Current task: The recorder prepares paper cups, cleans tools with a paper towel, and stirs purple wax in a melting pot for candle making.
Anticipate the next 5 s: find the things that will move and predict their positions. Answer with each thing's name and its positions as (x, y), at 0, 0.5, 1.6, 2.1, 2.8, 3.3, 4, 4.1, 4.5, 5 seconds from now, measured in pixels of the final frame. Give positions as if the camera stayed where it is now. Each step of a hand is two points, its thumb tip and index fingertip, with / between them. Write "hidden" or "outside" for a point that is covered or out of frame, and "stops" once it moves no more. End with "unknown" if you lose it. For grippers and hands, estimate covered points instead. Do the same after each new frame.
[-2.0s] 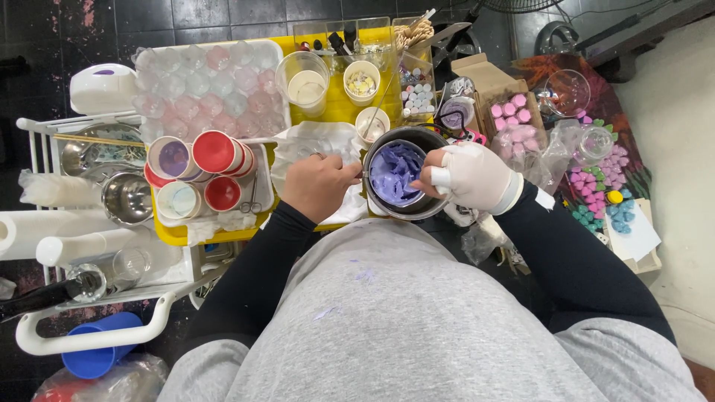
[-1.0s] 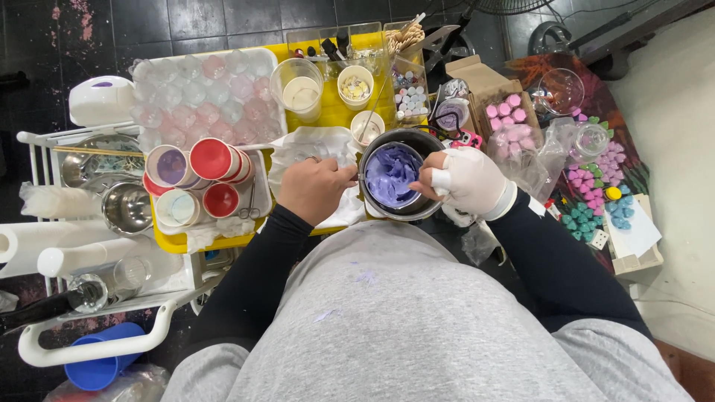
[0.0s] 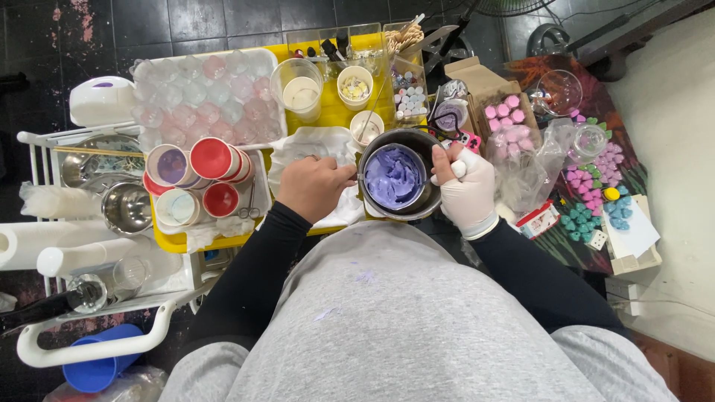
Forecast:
white-handled metal stirring spoon: (445, 173) (443, 184) (432, 187) (414, 173) (410, 174) (409, 167) (408, 186) (416, 180) (421, 166) (406, 188)
right hand: (435, 151)/(437, 169) (433, 172)/(434, 179) (428, 191)/(432, 184) (401, 173)/(411, 166) (395, 180)/(408, 172) (394, 159)/(409, 157) (397, 201)/(406, 190) (408, 193)/(417, 182) (408, 168)/(421, 157) (393, 200)/(405, 191)

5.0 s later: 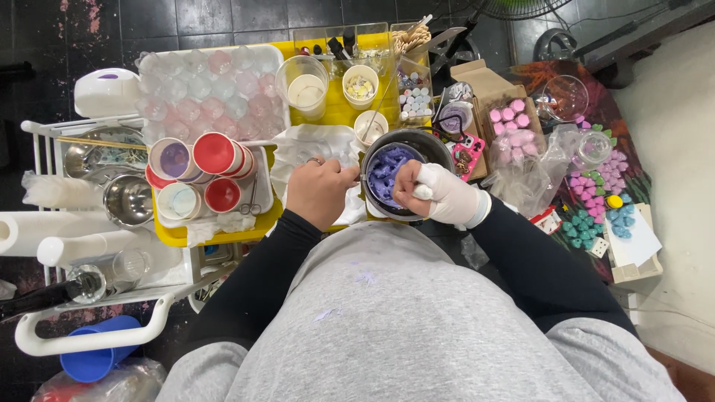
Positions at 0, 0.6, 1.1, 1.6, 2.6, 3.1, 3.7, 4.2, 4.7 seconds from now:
white-handled metal stirring spoon: (413, 190) (435, 169) (409, 183) (431, 169) (438, 163) (423, 155) (393, 153) (382, 187) (423, 186)
right hand: (401, 202)/(413, 193) (430, 181)/(438, 170) (391, 189)/(401, 179) (420, 170)/(428, 162) (421, 165)/(434, 157) (407, 146)/(419, 150) (376, 155)/(388, 150) (380, 190)/(376, 195) (412, 193)/(415, 189)

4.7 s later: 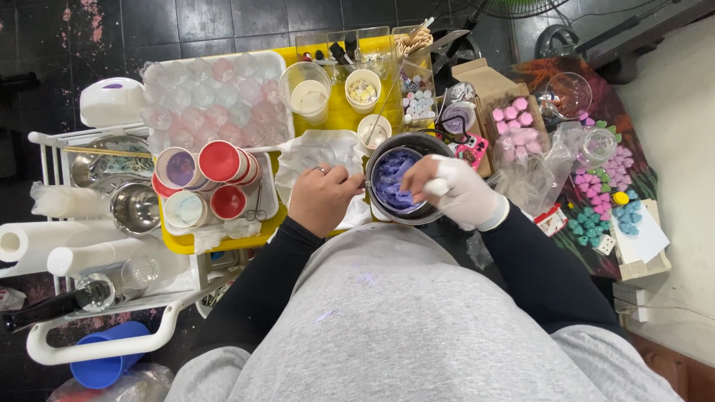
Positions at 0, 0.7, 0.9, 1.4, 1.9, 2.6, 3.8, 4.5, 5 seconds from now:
white-handled metal stirring spoon: (426, 190) (416, 160) (422, 155) (424, 154) (440, 153) (446, 173) (443, 192) (444, 183) (428, 204)
right hand: (415, 197)/(418, 193) (411, 167)/(407, 162) (413, 162)/(413, 154) (412, 158)/(419, 149) (425, 146)/(437, 145) (457, 152)/(464, 156) (432, 199)/(439, 194) (432, 188)/(439, 183) (414, 207)/(422, 201)

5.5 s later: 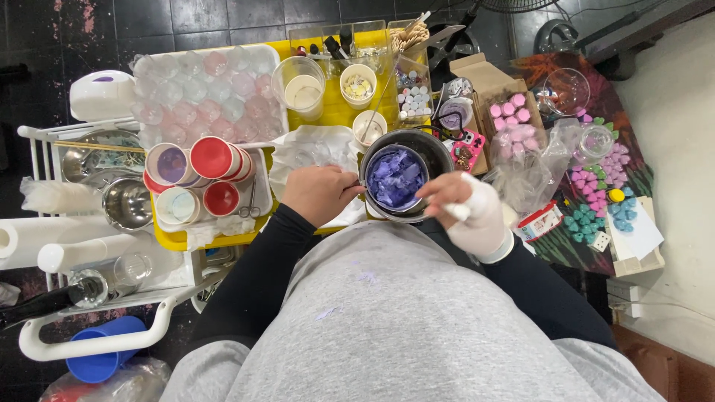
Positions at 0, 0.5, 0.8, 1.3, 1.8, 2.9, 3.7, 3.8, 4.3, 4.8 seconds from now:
white-handled metal stirring spoon: (441, 205) (432, 195) (421, 214) (454, 200) (429, 176) (422, 143) (449, 172) (448, 180) (435, 194) (432, 177)
right hand: (425, 208)/(435, 204) (417, 196)/(426, 192) (409, 221)/(416, 216) (434, 207)/(445, 200) (414, 174)/(426, 169) (408, 140)/(422, 135) (444, 155)/(454, 160) (444, 164)/(453, 168) (415, 191)/(430, 189) (418, 165)/(432, 173)

